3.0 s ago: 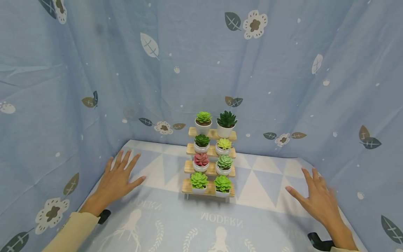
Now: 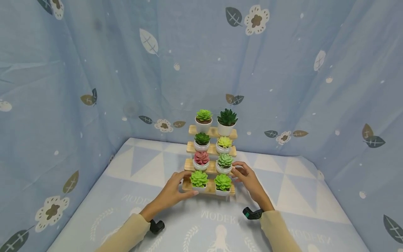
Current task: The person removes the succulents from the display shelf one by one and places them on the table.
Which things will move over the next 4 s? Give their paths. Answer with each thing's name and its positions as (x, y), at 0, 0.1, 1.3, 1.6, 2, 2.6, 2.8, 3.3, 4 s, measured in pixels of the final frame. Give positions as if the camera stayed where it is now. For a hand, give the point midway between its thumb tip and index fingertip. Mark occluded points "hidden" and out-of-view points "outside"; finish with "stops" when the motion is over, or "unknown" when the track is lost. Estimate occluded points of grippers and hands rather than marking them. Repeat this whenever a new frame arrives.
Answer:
green succulent in square white pot: (199, 181) (199, 181) (198, 181) (195, 180) (188, 177) (175, 171) (171, 169) (163, 167) (155, 162)
left hand: (194, 183) (195, 183) (194, 181) (191, 180) (185, 177) (171, 171) (167, 169) (159, 166) (151, 162)

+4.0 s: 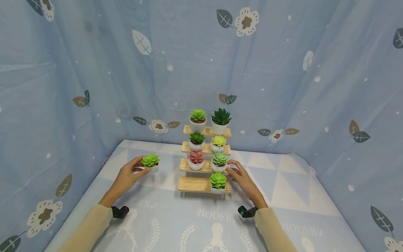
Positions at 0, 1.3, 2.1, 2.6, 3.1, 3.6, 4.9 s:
green succulent in square white pot: (150, 162) (141, 154) (138, 155) stops
left hand: (146, 163) (137, 153) (133, 154) (132, 154) (130, 154) (130, 154) (147, 153)

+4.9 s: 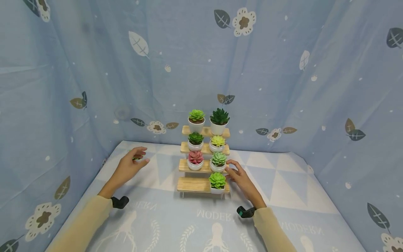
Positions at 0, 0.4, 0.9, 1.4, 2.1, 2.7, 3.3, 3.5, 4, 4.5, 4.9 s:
left hand: (146, 154) (161, 162) (173, 171) (179, 173) (193, 179) (204, 179) (210, 182) stops

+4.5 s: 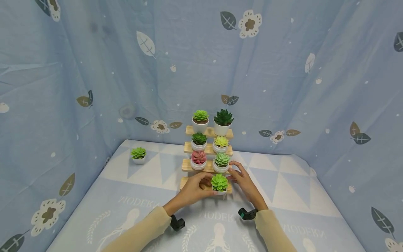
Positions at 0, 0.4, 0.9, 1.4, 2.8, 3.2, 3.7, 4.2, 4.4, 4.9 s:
green succulent in square white pot: (219, 184) (218, 184) (211, 179) (203, 176) (183, 169) (176, 165) (168, 161) (165, 160) (164, 160) (163, 157)
left hand: (214, 184) (213, 184) (205, 179) (197, 176) (177, 169) (170, 165) (161, 162) (158, 160) (158, 160) (157, 156)

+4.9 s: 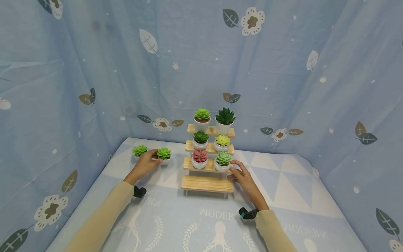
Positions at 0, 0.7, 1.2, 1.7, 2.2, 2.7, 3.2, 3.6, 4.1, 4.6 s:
left hand: (159, 154) (157, 153) (156, 154) (156, 155) (159, 149) (180, 153) (189, 156) (195, 158) (197, 158) (199, 158)

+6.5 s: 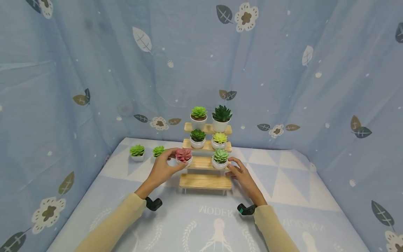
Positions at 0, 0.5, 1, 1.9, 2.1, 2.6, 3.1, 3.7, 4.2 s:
pink succulent in round white pot: (184, 157) (176, 159) (166, 159) (154, 162) (151, 163) (143, 164) (136, 165) (131, 165) (131, 166)
left hand: (183, 156) (175, 158) (165, 159) (153, 162) (149, 162) (142, 164) (134, 164) (129, 164) (129, 165)

